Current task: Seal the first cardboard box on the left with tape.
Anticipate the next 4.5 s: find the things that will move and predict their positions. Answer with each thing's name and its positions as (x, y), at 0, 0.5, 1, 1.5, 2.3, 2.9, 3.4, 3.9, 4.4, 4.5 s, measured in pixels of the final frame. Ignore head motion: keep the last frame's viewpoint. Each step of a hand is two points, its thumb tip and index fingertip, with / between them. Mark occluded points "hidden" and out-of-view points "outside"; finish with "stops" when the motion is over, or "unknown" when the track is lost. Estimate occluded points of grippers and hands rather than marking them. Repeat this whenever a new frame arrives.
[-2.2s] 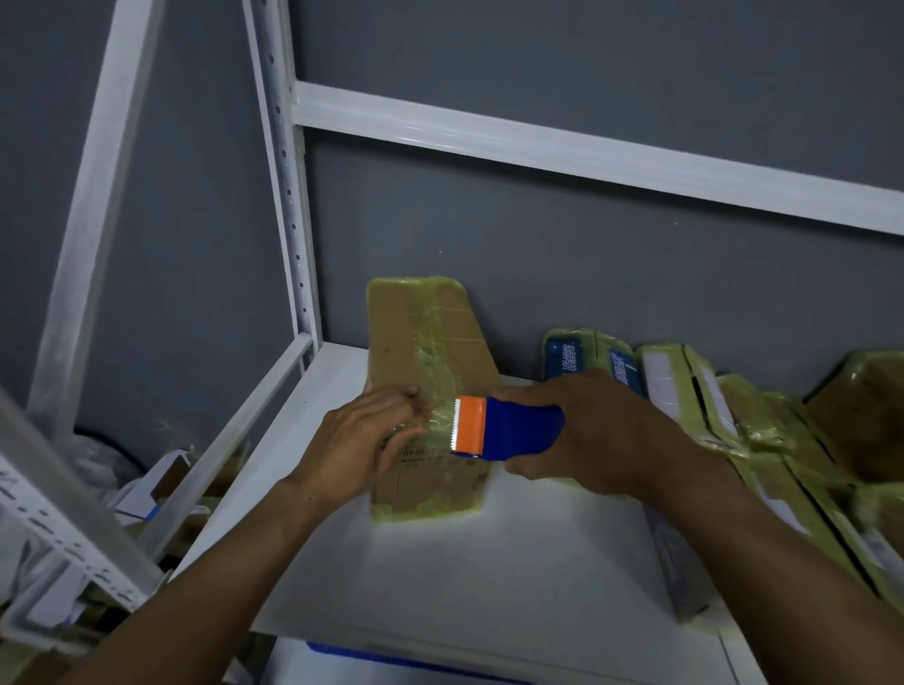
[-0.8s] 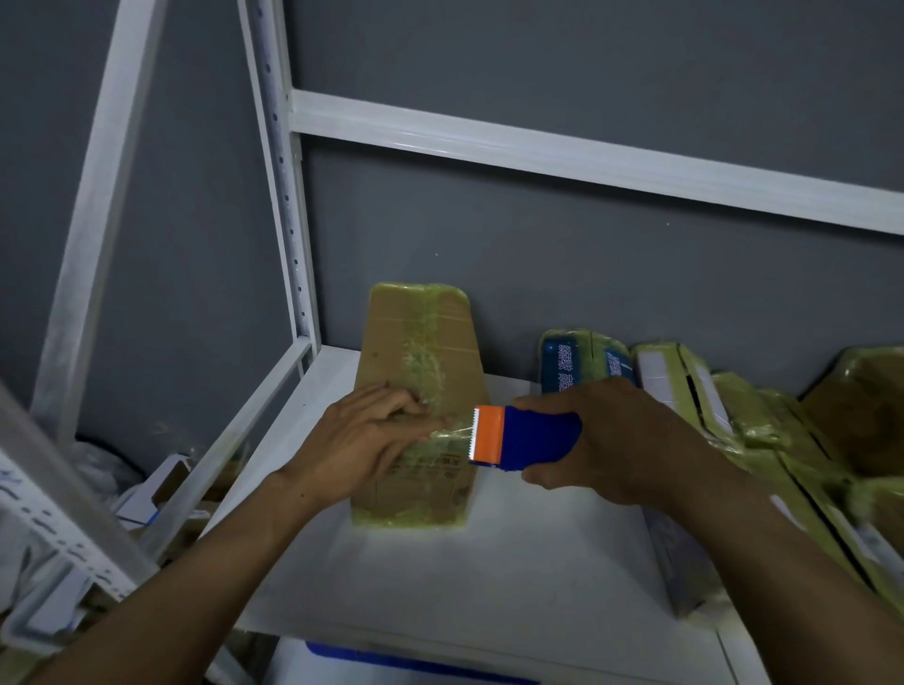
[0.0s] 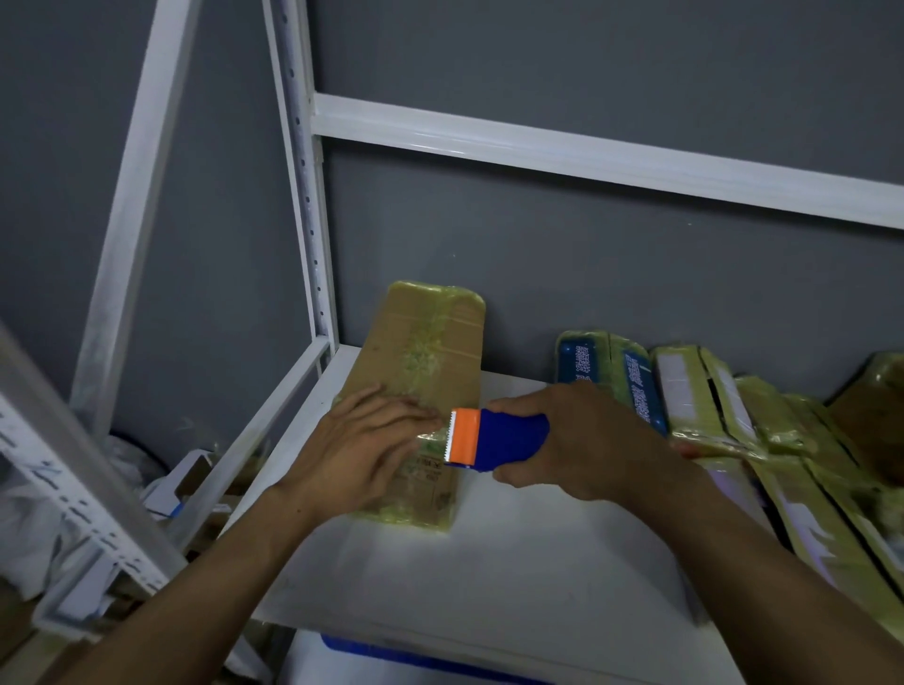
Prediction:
brown taped cardboard box: (418, 401) (421, 400) (412, 398) (407, 398) (406, 397) (410, 395) (406, 391) (403, 390) (414, 390) (415, 391)
blue and orange tape dispenser: (499, 439) (530, 442) (506, 446) (504, 453) (526, 457) (532, 458) (483, 451) (468, 451) (472, 450) (487, 447)
left hand: (416, 450)/(433, 421) (427, 434)/(427, 425) (431, 453)/(437, 432) (418, 435)/(415, 426) (428, 444)/(435, 416) (440, 456)/(435, 419) (443, 442)/(431, 402) (427, 442)/(406, 404) (430, 438)/(404, 403) (441, 441)/(403, 403)
right hand: (492, 477)/(486, 407) (526, 482)/(515, 408) (503, 481)/(495, 405) (502, 492)/(494, 418) (522, 499)/(515, 424) (526, 496)/(527, 423) (473, 487)/(478, 433) (454, 481)/(463, 443) (465, 474)/(479, 451) (476, 471)/(492, 454)

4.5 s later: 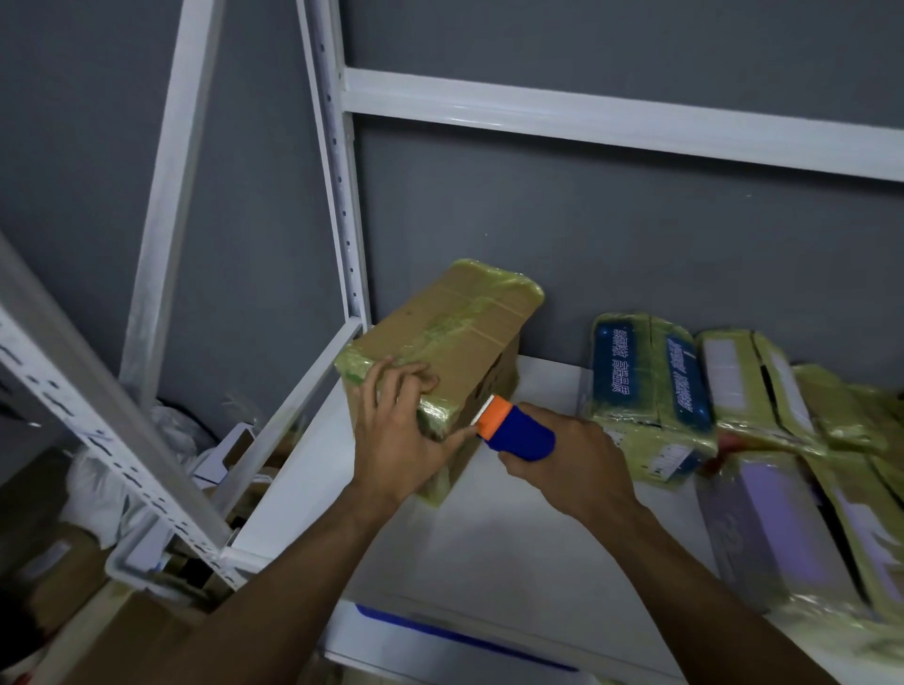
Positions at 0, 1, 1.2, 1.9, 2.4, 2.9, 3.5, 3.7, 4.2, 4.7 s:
brown taped cardboard box: (442, 373) (410, 355) (416, 361) (397, 366) (452, 380) (464, 371) stops
blue and orange tape dispenser: (516, 431) (560, 518) (574, 511) (590, 491) (595, 498) (596, 461) (574, 464) (570, 467) (538, 436) (510, 416)
left hand: (468, 424)/(431, 384) (434, 367)/(460, 318) (427, 375)/(464, 335) (492, 409)/(471, 360) (413, 433)/(446, 373) (471, 420)/(485, 380) (487, 417)/(506, 425) (494, 424)/(502, 426) (435, 396)/(440, 399) (377, 384)/(380, 391)
right hand: (504, 455)/(520, 438) (535, 557)/(550, 502) (557, 536)/(566, 517) (563, 494)/(579, 481) (573, 536)/(584, 502) (560, 498)/(590, 435) (543, 514)/(564, 426) (540, 517)/(559, 426) (520, 493)/(532, 409) (497, 457)/(505, 377)

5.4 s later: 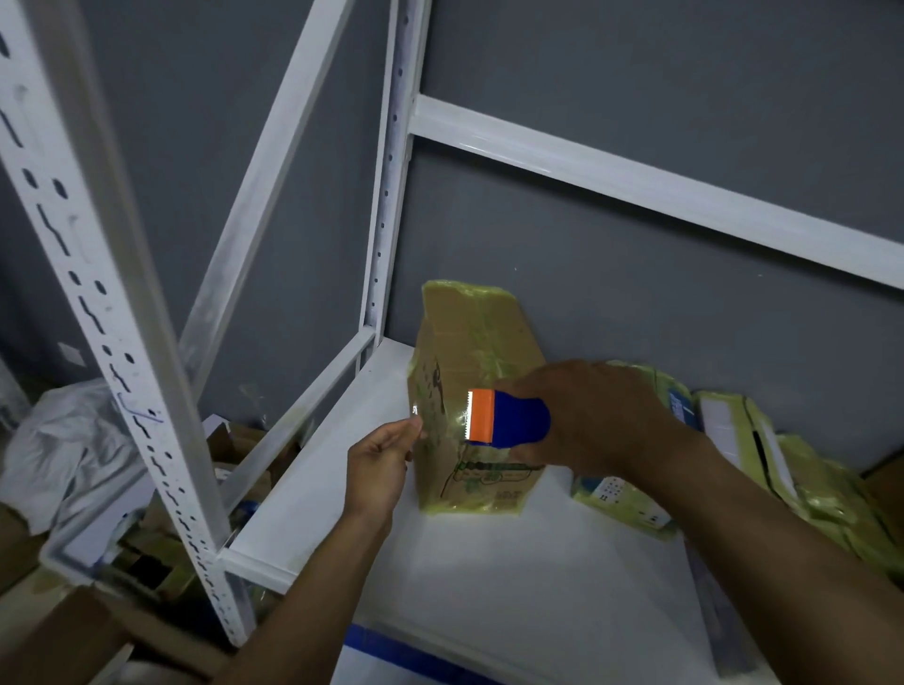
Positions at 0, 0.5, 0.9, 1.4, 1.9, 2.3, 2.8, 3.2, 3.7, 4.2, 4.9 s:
blue and orange tape dispenser: (508, 419) (510, 422) (519, 422) (532, 424) (556, 423) (550, 423) (583, 427) (562, 426) (568, 428) (580, 436) (590, 440)
left hand: (416, 420)/(425, 422) (434, 413)/(446, 408) (458, 423)/(462, 390) (462, 435)/(463, 409) (462, 432)/(464, 405) (485, 435)/(478, 410) (473, 420)/(489, 402) (474, 420)/(482, 407) (496, 420)/(502, 409) (469, 415)/(484, 397) (500, 425)/(495, 414)
right hand: (510, 440)/(522, 417) (502, 449)/(498, 404) (513, 452)/(506, 391) (526, 456)/(520, 393) (556, 452)/(542, 399) (551, 451)/(537, 392) (580, 459)/(566, 399) (563, 453)/(545, 391) (563, 458)/(553, 391) (577, 466)/(569, 409) (588, 475)/(577, 408)

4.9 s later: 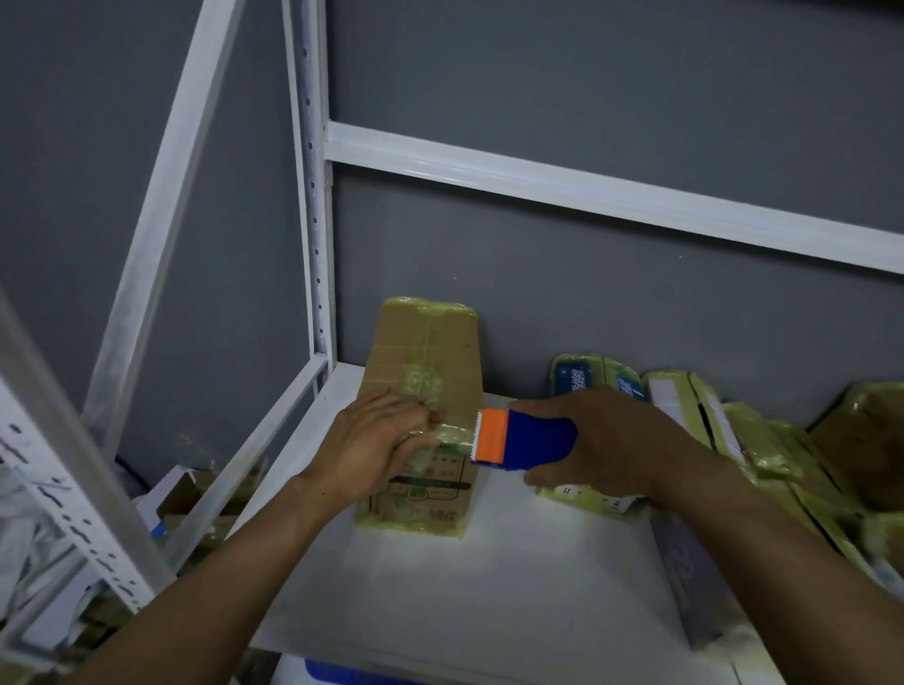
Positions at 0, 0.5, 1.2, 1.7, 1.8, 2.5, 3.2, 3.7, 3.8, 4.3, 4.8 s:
brown taped cardboard box: (421, 414) (418, 420) (416, 420) (417, 419) (414, 419) (422, 415) (419, 411) (418, 411) (418, 412) (414, 413) (374, 397)
blue and orange tape dispenser: (524, 439) (519, 450) (526, 465) (529, 469) (528, 469) (566, 484) (524, 483) (488, 474) (486, 475) (496, 462) (524, 458)
left hand: (438, 437)/(435, 426) (447, 466)/(455, 436) (427, 451)/(440, 436) (452, 473)/(462, 440) (445, 463)/(458, 436) (435, 461)/(448, 435) (460, 457)/(441, 451) (457, 461)/(446, 445) (458, 461)/(447, 444) (461, 472)/(448, 432) (426, 459)/(412, 418)
right hand: (524, 474)/(510, 409) (517, 481)/(506, 416) (521, 503)/(509, 422) (525, 507)/(516, 432) (524, 510)/(515, 436) (569, 532)/(553, 437) (520, 516)/(518, 447) (476, 505)/(480, 457) (477, 503)/(480, 460) (487, 486)/(495, 445) (504, 471)/(523, 462)

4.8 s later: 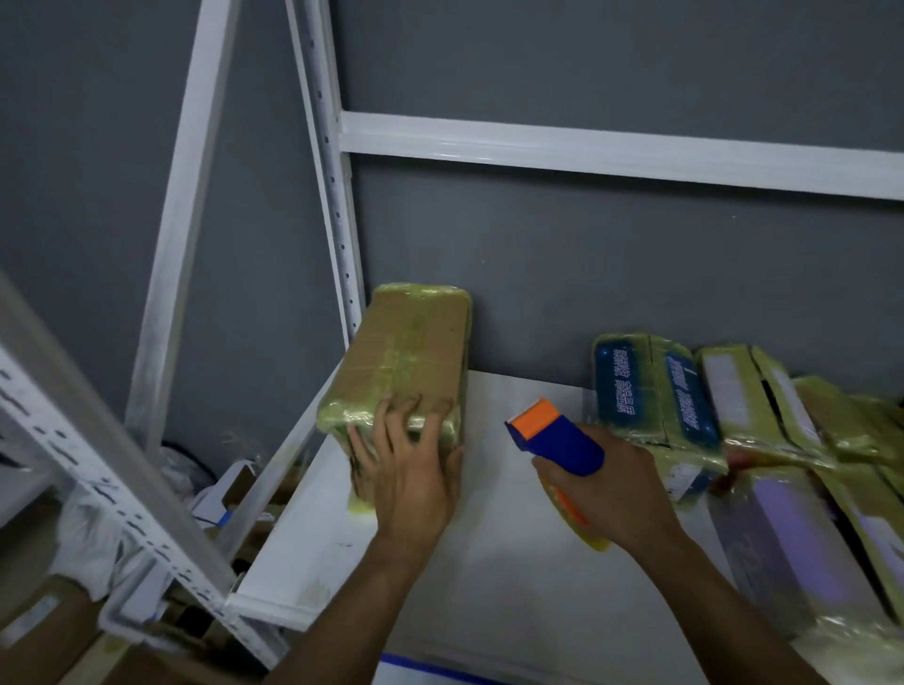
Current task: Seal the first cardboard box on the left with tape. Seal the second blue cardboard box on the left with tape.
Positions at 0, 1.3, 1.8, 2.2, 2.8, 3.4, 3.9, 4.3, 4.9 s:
brown taped cardboard box: (403, 388) (384, 364) stops
blue and orange tape dispenser: (559, 446) (782, 518) (747, 507) (696, 480) (580, 433) (540, 456) (558, 461) (566, 465) (540, 460)
blue printed cardboard box: (655, 412) (663, 414) (588, 443) (566, 442) (569, 540) stops
left hand: (458, 449)/(441, 408) (649, 459)/(650, 424) (505, 447)/(533, 426) (576, 513)/(546, 422) (497, 597)/(516, 484) (485, 511)/(482, 470) (483, 450)/(494, 460) (496, 462)/(499, 462) (423, 461)/(425, 458)
right hand: (538, 461)/(559, 451) (748, 515)/(775, 527) (720, 506)/(740, 506) (670, 477)/(690, 465) (559, 449)/(568, 423) (531, 480)/(529, 436) (553, 484)/(543, 434) (565, 494)/(553, 432) (545, 492)/(527, 430)

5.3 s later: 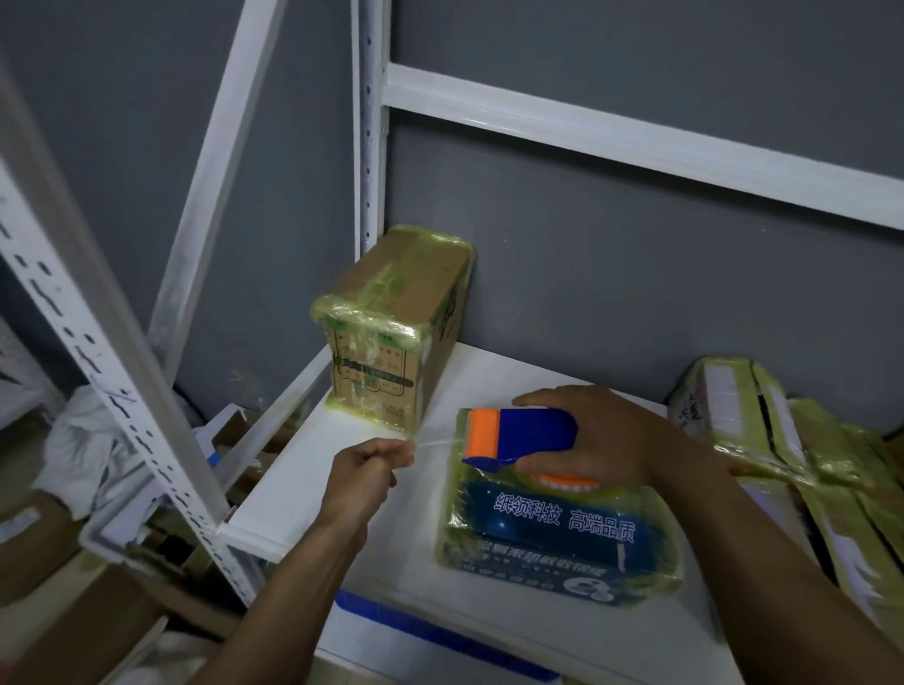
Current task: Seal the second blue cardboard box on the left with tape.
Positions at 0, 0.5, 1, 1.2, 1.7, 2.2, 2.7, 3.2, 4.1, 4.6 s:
blue and orange tape dispenser: (521, 438) (505, 442) (510, 438) (503, 441) (500, 447) (509, 444) (500, 430) (533, 445) (501, 447) (522, 457)
blue printed cardboard box: (557, 521) (557, 521) (557, 521) (557, 521) (557, 521) (545, 524) (525, 520) (527, 525) (505, 526) (506, 526)
left hand: (407, 445)/(409, 447) (414, 475)/(420, 473) (397, 454)/(400, 456) (411, 482)/(416, 478) (432, 472)/(419, 468) (452, 478)/(446, 434) (430, 445)/(447, 413) (423, 445)/(452, 420) (424, 456)/(447, 428) (428, 458)/(450, 432)
right hand: (520, 466)/(510, 405) (502, 469)/(489, 410) (506, 465)/(497, 404) (495, 466)/(489, 407) (488, 472)/(490, 411) (511, 459)/(499, 406) (508, 452)/(488, 406) (535, 451)/(520, 420) (500, 438)/(487, 418) (519, 453)/(507, 430)

